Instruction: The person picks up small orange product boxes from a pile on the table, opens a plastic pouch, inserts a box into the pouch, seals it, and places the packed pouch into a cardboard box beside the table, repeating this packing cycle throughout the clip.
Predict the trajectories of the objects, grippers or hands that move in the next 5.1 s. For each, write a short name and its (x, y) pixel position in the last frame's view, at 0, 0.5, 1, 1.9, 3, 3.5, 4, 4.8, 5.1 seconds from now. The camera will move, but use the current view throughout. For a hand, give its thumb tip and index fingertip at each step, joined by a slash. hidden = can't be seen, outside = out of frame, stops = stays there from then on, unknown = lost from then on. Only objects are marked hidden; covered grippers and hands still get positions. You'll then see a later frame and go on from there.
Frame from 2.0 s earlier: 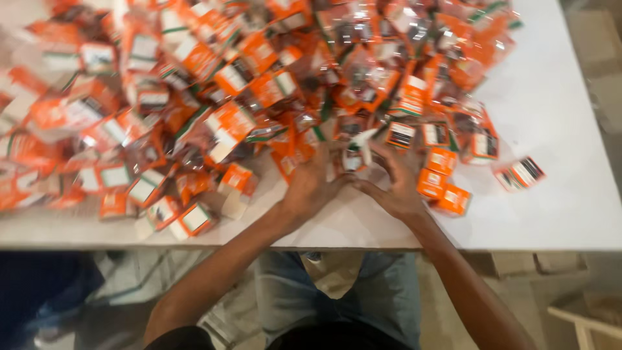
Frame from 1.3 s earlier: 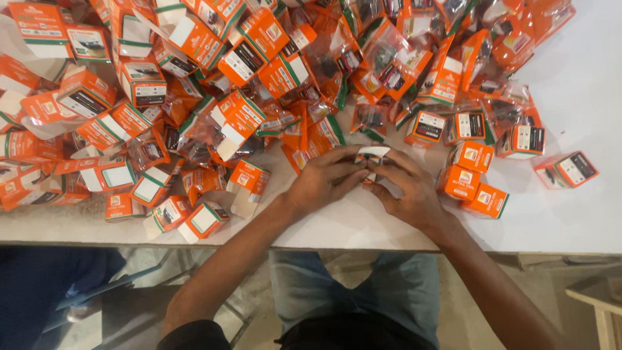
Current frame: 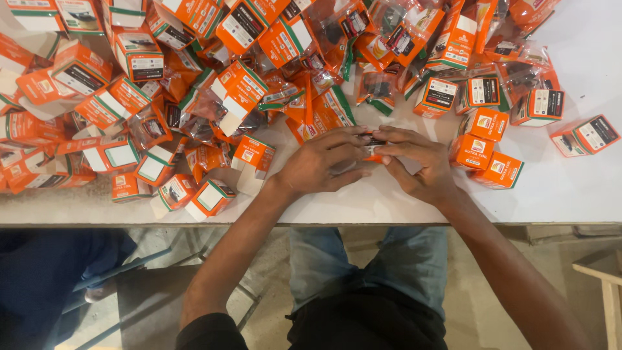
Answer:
small orange product box: (373, 150) (373, 145) (373, 142) (436, 116) stops
small orange product box: hidden hidden hidden (376, 165) (385, 172) (384, 178) (383, 170) (385, 175) (384, 169)
orange and clear plastic pouch: (326, 112) (326, 112) (326, 112) (285, 106) (384, 178) (383, 184) (376, 179) (387, 181) hidden
left hand: (363, 170)/(364, 154) (371, 164)/(369, 147) (360, 163)/(371, 149) (318, 113)/(314, 97) (381, 199)/(374, 160) (376, 199)/(371, 157) (380, 201)/(376, 162) (380, 195)/(368, 160) (369, 193)/(379, 165)
right hand: (383, 159)/(377, 149) (382, 155)/(378, 145) (379, 163)/(382, 153) (375, 176)/(359, 146) (373, 194)/(391, 164) (385, 212)/(390, 164) (379, 172)/(388, 171) (387, 194)/(418, 162) (383, 194)/(387, 166)

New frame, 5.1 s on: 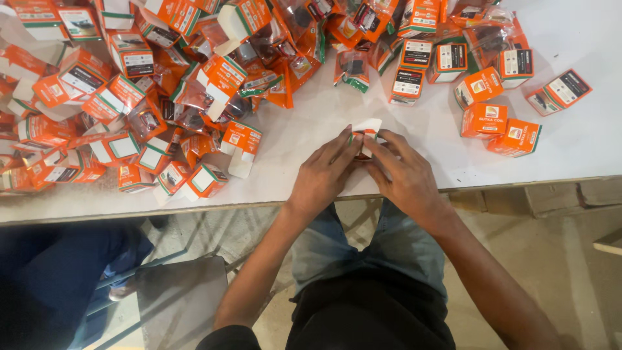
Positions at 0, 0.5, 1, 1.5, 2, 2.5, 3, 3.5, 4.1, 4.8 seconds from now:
small orange product box: (364, 141) (365, 148) (361, 140) (369, 148) (372, 148) (365, 147) (423, 117) stops
small orange product box: (240, 142) (240, 142) (240, 142) (240, 142) (240, 142) (240, 142) (240, 142) (288, 143) (300, 158) (322, 163)
orange and clear plastic pouch: hidden hidden hidden hidden hidden hidden hidden hidden (344, 96) (288, 51)
orange and clear plastic pouch: hidden hidden hidden hidden hidden hidden hidden hidden (311, 109) (289, 107)
left hand: (354, 166)/(359, 137) (356, 165)/(354, 155) (360, 163)/(361, 151) (366, 169)/(364, 154) (367, 169)/(367, 159) (366, 170)/(363, 161) (293, 153)/(261, 128) (276, 159)/(293, 138) (320, 166)/(288, 134) (352, 185)/(324, 147)
right hand: (367, 165)/(366, 137) (375, 161)/(376, 152) (374, 155)/(369, 146) (384, 165)/(379, 156) (384, 164)/(383, 156) (381, 164)/(374, 157) (403, 152)/(415, 135) (270, 97)/(251, 66) (336, 110)/(354, 90) (263, 67)/(297, 31)

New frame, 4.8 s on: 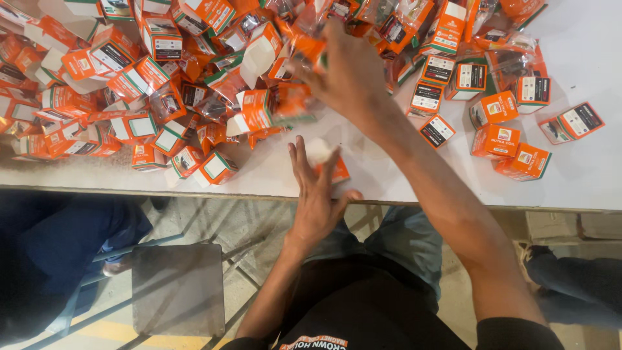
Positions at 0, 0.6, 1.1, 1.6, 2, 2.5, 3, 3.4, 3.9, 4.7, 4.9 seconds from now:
small orange product box: (330, 165) (358, 164) (369, 162) (372, 164) (371, 163) (367, 158) (370, 155) (369, 155) (371, 163) stops
orange and clear plastic pouch: (311, 53) (420, 230) (394, 247) (377, 166) (370, 170) (369, 160) (370, 159) hidden hidden hidden hidden
left hand: (357, 190)/(334, 150) (363, 185)/(356, 175) (374, 184)/(371, 153) (370, 187)/(375, 142) (375, 191)/(377, 147) (372, 182)/(370, 140) (367, 176)/(355, 147) (361, 177)/(367, 151) (364, 180)/(360, 170) (366, 188)/(362, 176) (366, 185)/(364, 176)
right hand: (285, 67)/(322, 35) (418, 228)/(420, 205) (405, 235)/(390, 256) (362, 177)/(390, 153) (377, 171)/(384, 157) (359, 193)/(373, 155) (367, 182)/(391, 143) (372, 183)/(371, 157) (378, 179)/(391, 176) (380, 180)/(379, 172) (379, 185)/(381, 179)

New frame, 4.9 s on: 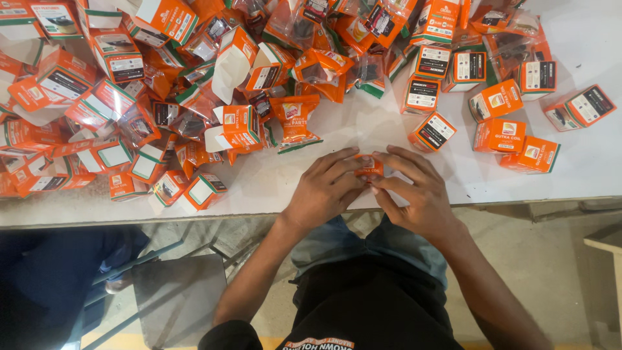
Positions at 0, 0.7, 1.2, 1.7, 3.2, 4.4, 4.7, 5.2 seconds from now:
small orange product box: (368, 167) (432, 97) hidden hidden hidden hidden hidden hidden
small orange product box: (234, 61) (234, 61) (234, 61) (230, 57) (387, 147) (384, 145) (382, 146) (390, 148)
orange and clear plastic pouch: (322, 71) (322, 71) (322, 71) (320, 66) (393, 147) (388, 148) (383, 150) (391, 150)
small orange product box: (500, 135) (472, 121) (510, 56) (463, 63) stops
small orange product box: (531, 154) (532, 114) (559, 48) (508, 61) stops
small orange product box: (496, 100) (504, 92) (536, 22) hidden hidden hidden hidden hidden
small orange product box: (579, 108) (586, 103) (608, 62) outside stops
small orange product box: (536, 78) (536, 78) outside (576, 4) stops
left hand: (363, 189)/(360, 181) (466, 151)/(478, 75) (499, 104)/(491, 24) (294, 107)/(255, 82) (398, 173)/(383, 106) (385, 174)/(370, 113) (383, 170)/(358, 131) (376, 176)/(381, 146)
right hand: (377, 188)/(378, 183) (466, 136)/(507, 90) (522, 76)/(574, 5) (328, 77)/(325, 51) (402, 165)/(405, 144) (370, 202)/(377, 158) (375, 188)/(382, 143) (381, 187)/(389, 154)

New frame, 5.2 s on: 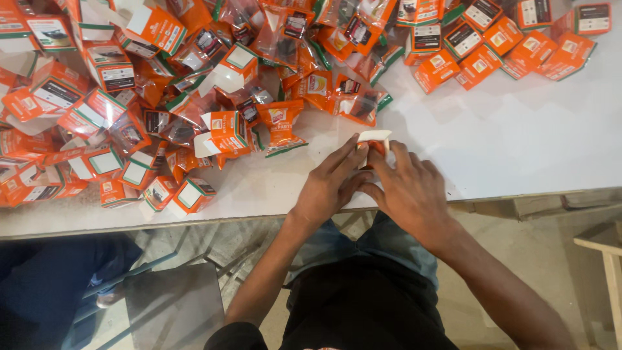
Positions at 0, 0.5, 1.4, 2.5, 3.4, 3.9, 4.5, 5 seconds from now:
small orange product box: (372, 150) (366, 145) (369, 163) (403, 135) (419, 93) stops
small orange product box: (235, 67) (235, 67) (235, 67) (235, 67) (350, 145) (341, 144) (353, 157) (352, 155)
orange and clear plastic pouch: (360, 99) (360, 99) (360, 99) (360, 99) (408, 165) (395, 142) (354, 161) (351, 158)
left hand: (361, 177)/(364, 148) (356, 176)/(362, 152) (356, 185)/(366, 167) (323, 153)/(334, 133) (365, 145)/(362, 129) (350, 171)/(344, 121) (358, 184)/(348, 140) (366, 177)/(347, 136)
right hand: (366, 188)/(373, 156) (372, 174)/(369, 151) (375, 177)/(373, 159) (398, 153)/(398, 137) (421, 169)/(423, 161) (387, 174)/(408, 125) (358, 181)/(371, 161) (348, 180)/(372, 147)

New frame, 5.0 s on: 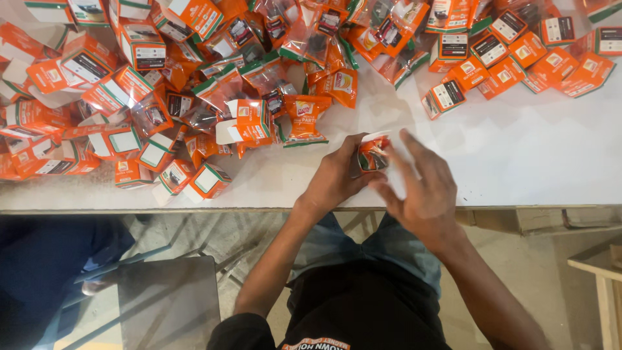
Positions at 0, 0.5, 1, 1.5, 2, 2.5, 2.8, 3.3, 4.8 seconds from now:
small orange product box: (373, 154) (374, 151) (373, 154) (374, 149) (377, 154) (375, 162) (375, 162) (376, 162) (434, 122)
small orange product box: (248, 122) (248, 122) (248, 122) (248, 122) (248, 122) (248, 122) (248, 122) (248, 122) (373, 169)
orange and clear plastic pouch: (305, 119) (305, 119) (305, 119) (305, 119) (305, 119) (305, 119) (305, 119) (305, 119) (422, 230)
left hand: (381, 178)/(365, 136) (381, 176)/(368, 135) (370, 176)/(353, 132) (367, 175)/(364, 140) (360, 176)/(369, 151) (358, 176)/(362, 166) (366, 183)/(367, 172) (369, 178)/(369, 167) (380, 193)/(373, 172)
right hand: (367, 178)/(394, 147) (355, 185)/(375, 147) (357, 186)/(371, 150) (364, 189)/(380, 143) (373, 181)/(379, 153) (384, 175)/(391, 177) (380, 184)/(380, 165) (380, 175)/(379, 166) (415, 233)/(410, 207)

